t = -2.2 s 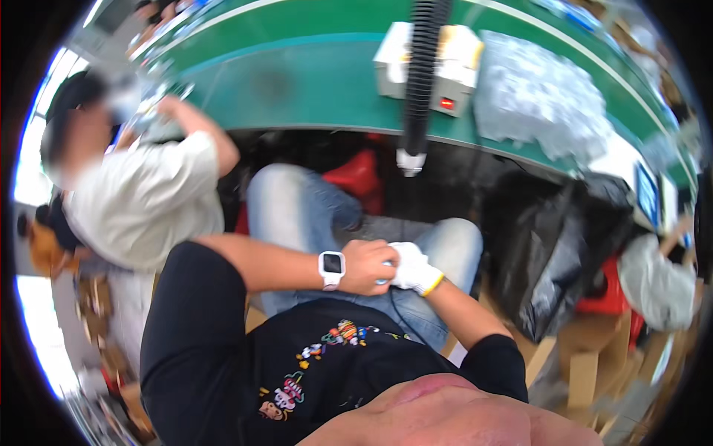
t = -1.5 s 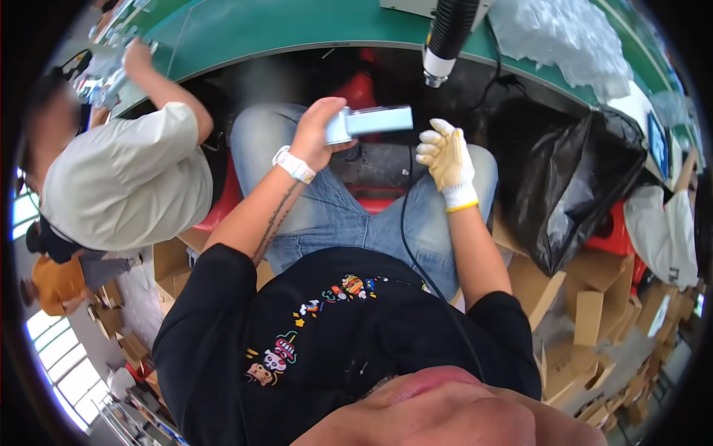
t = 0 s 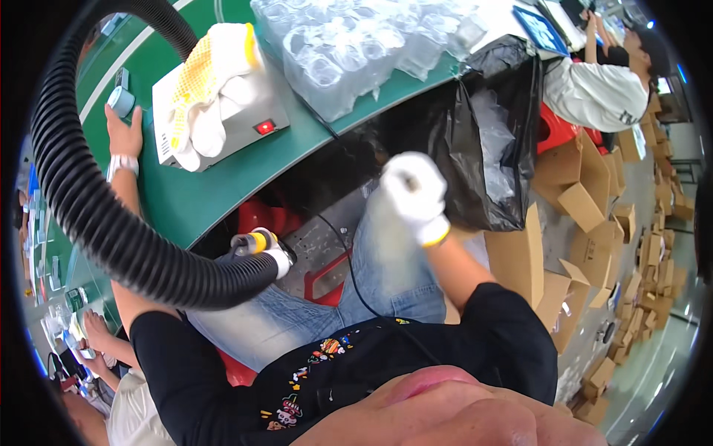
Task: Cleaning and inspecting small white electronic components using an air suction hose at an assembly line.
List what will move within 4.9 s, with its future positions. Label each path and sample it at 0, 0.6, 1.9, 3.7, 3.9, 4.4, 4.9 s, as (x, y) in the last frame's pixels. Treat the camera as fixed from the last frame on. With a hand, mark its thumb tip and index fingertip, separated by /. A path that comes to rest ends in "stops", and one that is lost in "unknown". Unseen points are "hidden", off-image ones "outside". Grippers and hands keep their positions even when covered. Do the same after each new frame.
light blue handheld fan: (120, 97) (113, 139) stops
clear plastic handle cover: hidden (477, 98) (336, 231) (356, 206) (337, 216) (347, 206) (347, 206)
small clear plastic bag: hidden (474, 99) (530, 133) hidden hidden hidden hidden
left hand: (139, 104)/(112, 100) (286, 250)/(283, 224) (318, 225)/(317, 206) (195, 171)/(165, 158) stops
right hand: (389, 174)/(393, 169) (493, 108)/(496, 106) (536, 141)/(520, 127) (351, 223)/(351, 209) (338, 229)/(336, 215) (341, 220)/(342, 209) (340, 219)/(342, 208)

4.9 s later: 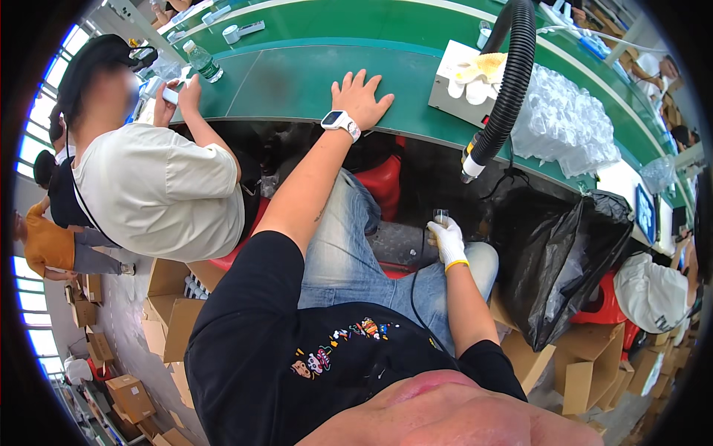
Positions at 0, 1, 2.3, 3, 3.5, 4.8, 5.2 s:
clear plastic handle cover: (440, 219) hidden (437, 203) (428, 219) (431, 218) (422, 215) (418, 232)
light blue handheld fan: (165, 93) (165, 93) (338, 63) (410, 156) (418, 186) (416, 188) (363, 124)

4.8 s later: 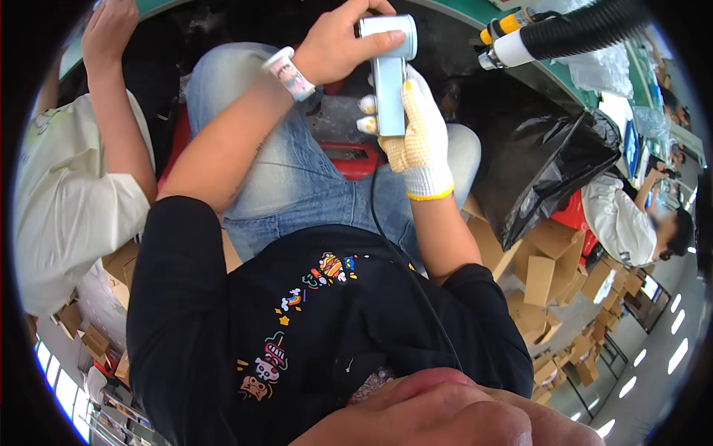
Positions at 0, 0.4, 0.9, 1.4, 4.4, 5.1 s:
clear plastic handle cover: (393, 103) (384, 124) (386, 113) (370, 102) (424, 98) (427, 98)
light blue handheld fan: (389, 67) outside outside hidden hidden hidden
left hand: (400, 49)/(395, 16) outside unknown
right hand: (417, 79)/(391, 63) (395, 135)/(379, 109) (392, 109)/(385, 100) (381, 101)/(374, 96) (425, 98)/(426, 96) (420, 100)/(427, 95)

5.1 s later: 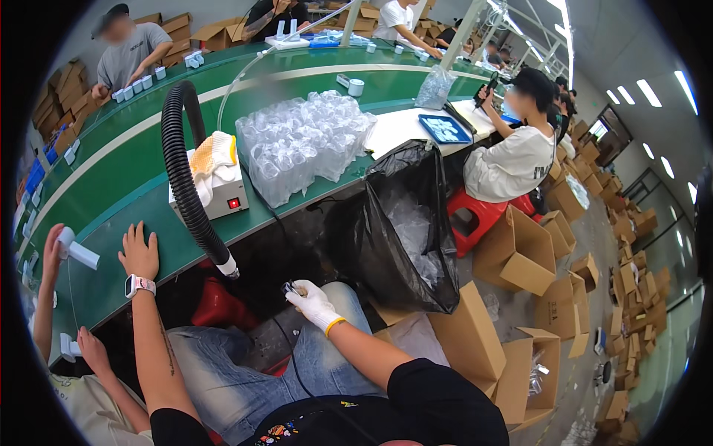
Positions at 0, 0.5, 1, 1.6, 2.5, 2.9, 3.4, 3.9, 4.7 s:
clear plastic handle cover: (292, 289) (290, 289) (294, 289) (297, 287) (250, 288) (276, 304) (294, 308) (281, 313) (286, 318)
light blue handheld fan: (76, 249) (76, 249) (76, 249) (76, 249) (103, 256) (205, 287) (262, 294) (248, 303) (243, 312)
left hand: (151, 237)/(137, 224) (152, 237)/(138, 224) (154, 235)/(140, 222) (158, 234)/(144, 223) (100, 247)/(88, 253) (214, 272)/(193, 254) (264, 283)/(251, 261) (247, 286)/(244, 267) (242, 301)/(231, 275)
right hand: (287, 295)/(292, 285) (287, 294)/(291, 286) (288, 294)/(293, 286) (294, 289)/(296, 282) (256, 295)/(250, 282) (283, 310)/(275, 295) (295, 296)/(287, 293) (292, 274)/(266, 288) (307, 286)/(265, 298)

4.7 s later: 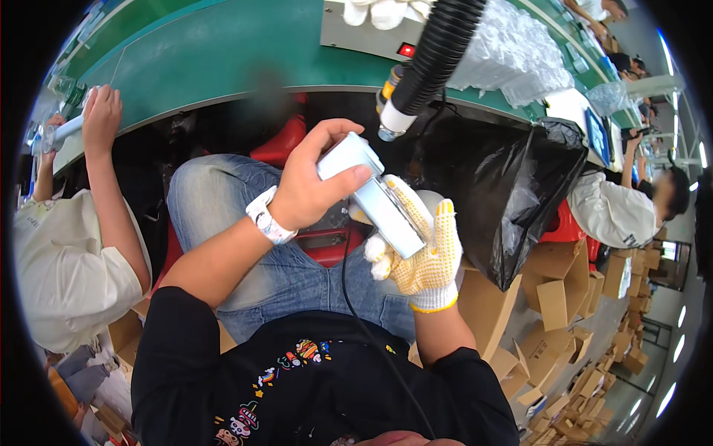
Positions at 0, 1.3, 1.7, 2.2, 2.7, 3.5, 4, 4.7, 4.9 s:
clear plastic handle cover: (401, 219) (304, 183) (307, 183) (340, 198) (380, 194) (371, 182) (375, 181) stops
light blue handheld fan: (370, 192) (238, 182) (241, 179) (202, 168) (191, 100) (146, 36) stops
left hand: (365, 172)/(362, 130) (231, 164)/(216, 121) (228, 154)/(216, 115) (202, 144)/(191, 109) (174, 93)/(166, 89) (154, 39)/(134, 41) (256, 59)/(249, 33) (263, 57)/(255, 29) (259, 60)/(251, 35)
right hand: (450, 199)/(387, 179) (312, 234)/(316, 172) (314, 231)/(317, 176) (354, 234)/(356, 184) (392, 213)/(394, 189) (389, 194)/(389, 181) (384, 193)/(381, 178) (386, 188)/(381, 178) (390, 189)/(382, 177)

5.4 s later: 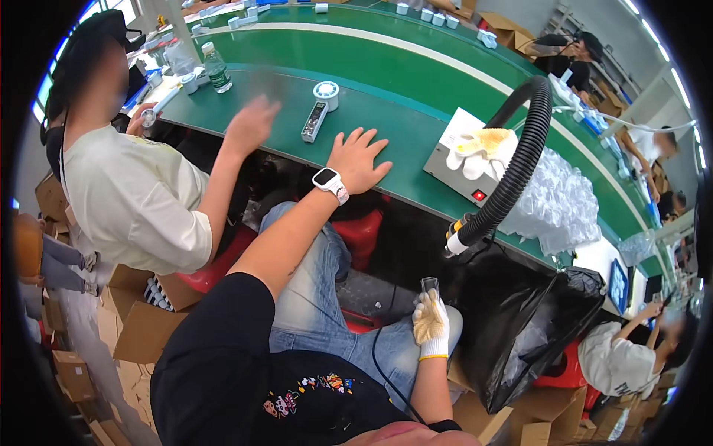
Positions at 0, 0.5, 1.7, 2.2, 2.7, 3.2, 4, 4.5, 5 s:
clear plastic handle cover: (430, 289) (430, 276) (417, 298) (431, 288) (424, 292) (416, 294) (396, 355) (382, 81) (397, 60)
light blue handheld fan: (320, 109) (327, 106) (418, 261) (411, 266) (406, 277) (395, 283) (376, 346) (365, 86) (386, 66)
left hand: (386, 165)/(384, 141) (348, 104)/(328, 84) (420, 232)/(416, 227) (405, 245)/(405, 223) (391, 255)/(406, 237) (388, 275)/(393, 252) (373, 355)/(388, 337) (359, 94)/(348, 77) (389, 98)/(377, 76)
right hand: (436, 301)/(433, 291) (429, 296)/(438, 271) (416, 313)/(425, 294) (453, 311)/(421, 282) (413, 320)/(448, 280) (408, 322)/(440, 283) (379, 358)/(377, 342) (435, 317)/(443, 311) (437, 312)/(443, 309)

